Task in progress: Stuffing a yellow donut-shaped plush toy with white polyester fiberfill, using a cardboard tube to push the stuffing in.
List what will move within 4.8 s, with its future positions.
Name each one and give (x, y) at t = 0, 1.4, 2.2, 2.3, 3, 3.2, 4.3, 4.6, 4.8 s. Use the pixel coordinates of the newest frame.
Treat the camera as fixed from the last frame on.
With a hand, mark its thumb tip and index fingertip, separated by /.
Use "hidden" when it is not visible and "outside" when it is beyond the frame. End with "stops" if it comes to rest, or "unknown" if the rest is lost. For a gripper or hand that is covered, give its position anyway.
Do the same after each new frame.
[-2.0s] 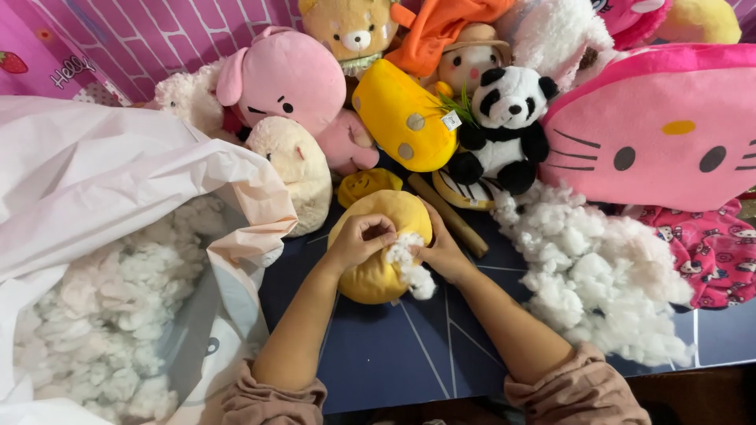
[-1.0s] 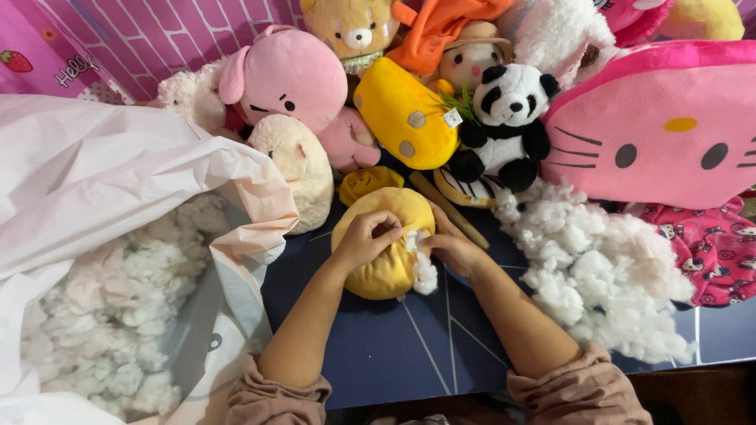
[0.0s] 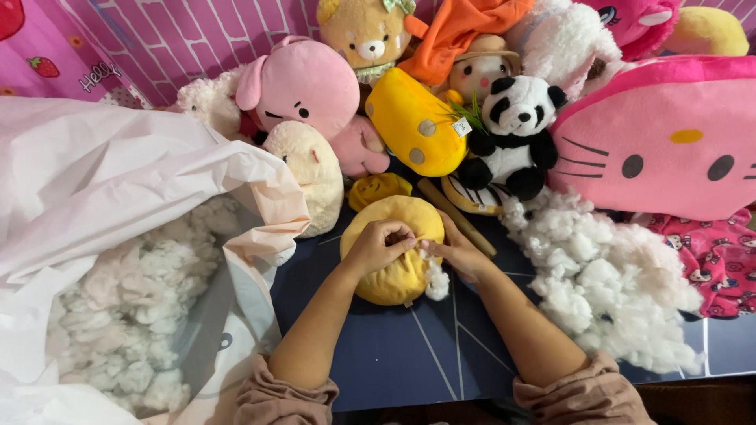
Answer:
yellow donut-shaped plush toy: (389, 250) (383, 244) (383, 247) (382, 247) (381, 247) (381, 246) (376, 247) stops
clump of white fiberfill: (435, 273) (419, 242) (409, 240) (416, 245) (413, 234) (412, 234) hidden hidden hidden
left hand: (416, 242)/(415, 240) (402, 230)/(401, 230) (408, 240)/(408, 238) (406, 239)/(406, 237) (406, 237)/(406, 237) (404, 235)/(405, 235) (405, 250)/(406, 233) (412, 260)/(386, 238) (417, 270)/(387, 235)
right hand: (421, 242)/(428, 206) (427, 240)/(424, 236) (422, 244)/(415, 242) (416, 257)/(409, 245) (418, 234)/(415, 233) (417, 235)/(412, 235) (417, 261)/(425, 245) (424, 252)/(419, 245) (414, 268)/(415, 245)

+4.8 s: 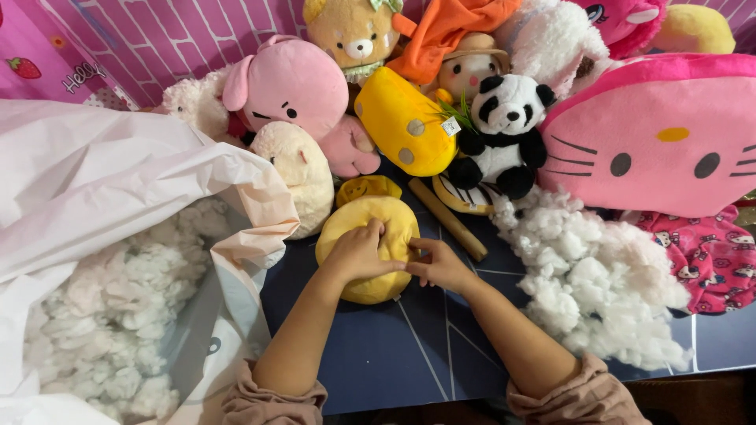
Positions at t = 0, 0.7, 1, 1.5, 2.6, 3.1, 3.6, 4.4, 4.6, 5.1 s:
yellow donut-shaped plush toy: (367, 250) (370, 249) (368, 252) (370, 260) (375, 266) stops
left hand: (411, 270)/(381, 236) (399, 285)/(382, 235) (398, 293)/(383, 242) (401, 296)/(389, 249) (407, 311)/(391, 256) (411, 247)/(397, 221) (406, 247)/(404, 214) (404, 238)/(408, 213) stops
right hand: (409, 268)/(409, 245) (432, 245)/(422, 238) (419, 255)/(412, 209) (405, 264)/(399, 211) (399, 258)/(403, 214) (411, 264)/(407, 218) (418, 261)/(410, 213) (416, 254)/(408, 213) (411, 264)/(408, 214) (419, 248)/(409, 211)

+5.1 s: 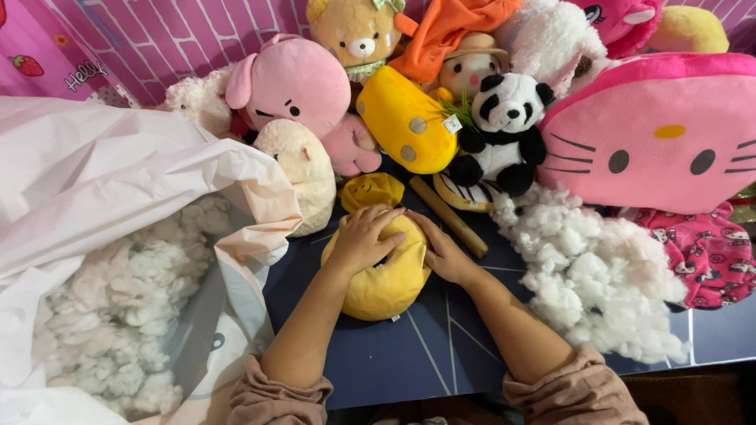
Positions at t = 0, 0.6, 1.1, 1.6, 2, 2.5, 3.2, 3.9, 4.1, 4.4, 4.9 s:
small tuft of white fiberfill: hidden hidden hidden hidden hidden hidden hidden (486, 215) (464, 219) (421, 247) (414, 243)
left hand: (404, 234)/(404, 211) (409, 244)/(409, 214) (407, 254)/(407, 213) (410, 259)/(409, 217) (402, 246)/(397, 207) (397, 238)/(389, 203) (400, 233)/(389, 201) (418, 248)/(399, 244) (414, 250)/(398, 247) (408, 250)/(396, 255) (406, 243)/(402, 243)
right hand: (418, 246)/(408, 209) (422, 249)/(408, 214) (415, 253)/(407, 209) (405, 255)/(407, 220) (422, 243)/(432, 226) (415, 288)/(406, 251) (413, 277)/(404, 254) (497, 219)/(491, 208) (471, 226)/(460, 205) (434, 250)/(424, 235) (418, 248)/(411, 236)

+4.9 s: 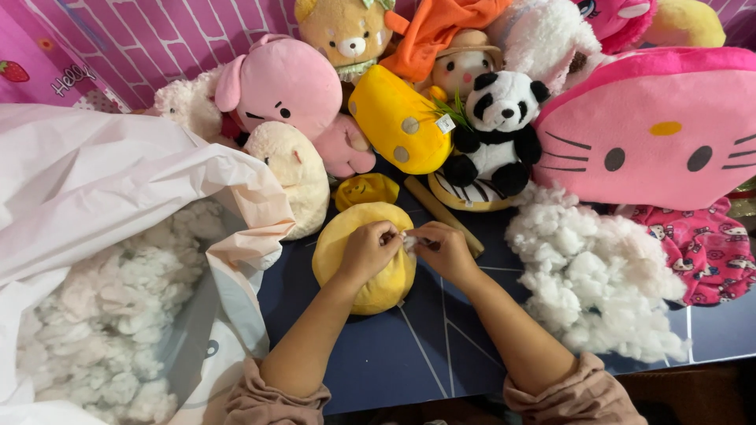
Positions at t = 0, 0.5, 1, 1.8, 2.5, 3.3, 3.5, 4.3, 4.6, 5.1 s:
tuft of white fiberfill: hidden hidden hidden hidden hidden hidden hidden (492, 231) (421, 243) (408, 228)
right hand: (414, 247)/(407, 235) (413, 267)/(394, 246) (409, 250)/(414, 231) (402, 275)/(400, 225) (403, 275)/(413, 230) (448, 231)/(447, 206) (516, 220)/(518, 195) (511, 248)/(481, 219) (436, 250)/(417, 220) (404, 251)/(407, 211)

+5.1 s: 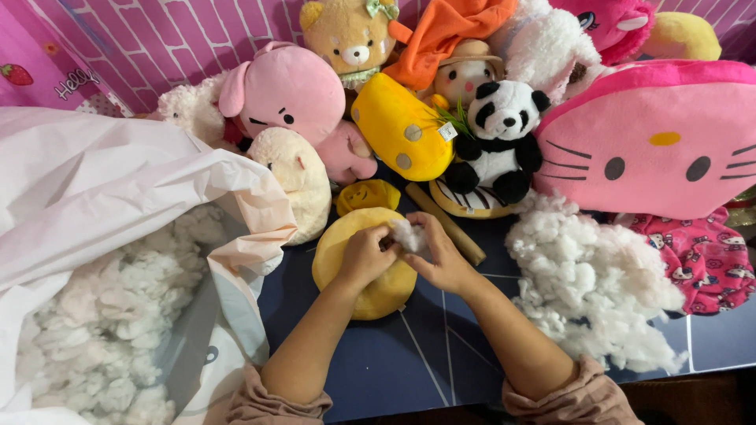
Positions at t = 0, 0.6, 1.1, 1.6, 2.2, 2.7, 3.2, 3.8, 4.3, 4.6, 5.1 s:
left hand: (402, 247)/(393, 247) (401, 241)/(396, 242) (401, 242)/(399, 243) (398, 240)/(398, 241) (398, 244)/(398, 244) (395, 239)/(394, 239) (380, 232)/(390, 227) (407, 260)/(374, 229) (405, 263)/(390, 214) (407, 264)/(392, 214) (411, 267)/(393, 216)
right hand: (404, 259)/(407, 218) (409, 251)/(407, 243) (409, 247)/(403, 244) (408, 253)/(401, 244) (410, 251)/(415, 234) (412, 262)/(401, 239) (391, 273)/(399, 264) (409, 244)/(409, 236) (417, 245)/(418, 238) (409, 249)/(414, 230) (410, 252)/(407, 217)

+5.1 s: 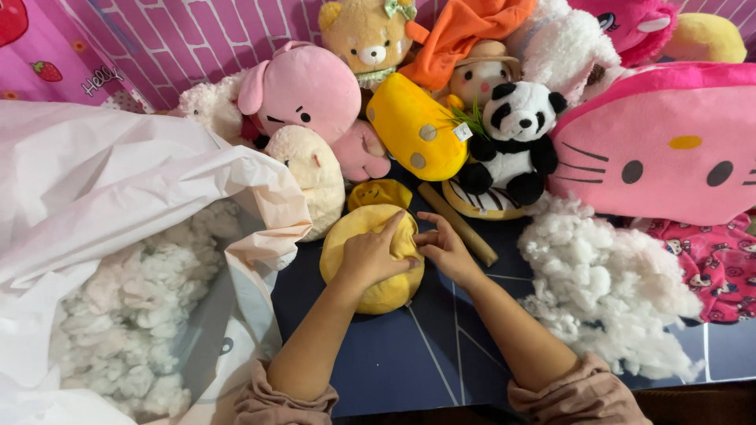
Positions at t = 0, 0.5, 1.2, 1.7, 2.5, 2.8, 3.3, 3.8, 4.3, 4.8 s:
yellow donut-shaped plush toy: (371, 259) (376, 268) (376, 267) (374, 267) (379, 269) (378, 268) (360, 265) (357, 263) stops
loose wad of white fiberfill: hidden hidden hidden hidden (536, 336) (526, 333) (459, 252) (447, 258) (436, 250) (427, 251)
left hand: (420, 264)/(403, 213) (409, 297)/(423, 229) (410, 295)/(420, 231) (412, 297)/(419, 231) (411, 292)/(421, 231) (412, 291)/(421, 231) (410, 273)/(391, 214) (406, 270)/(385, 208) (406, 270)/(386, 209) (407, 267)/(374, 206)
right hand: (419, 250)/(417, 214) (412, 278)/(417, 205) (417, 274)/(411, 209) (422, 281)/(414, 217) (549, 381)/(518, 292) (566, 334)/(517, 313) (446, 245)/(466, 216) (474, 319)/(450, 268) (462, 282)/(423, 253) (417, 246)/(418, 236)

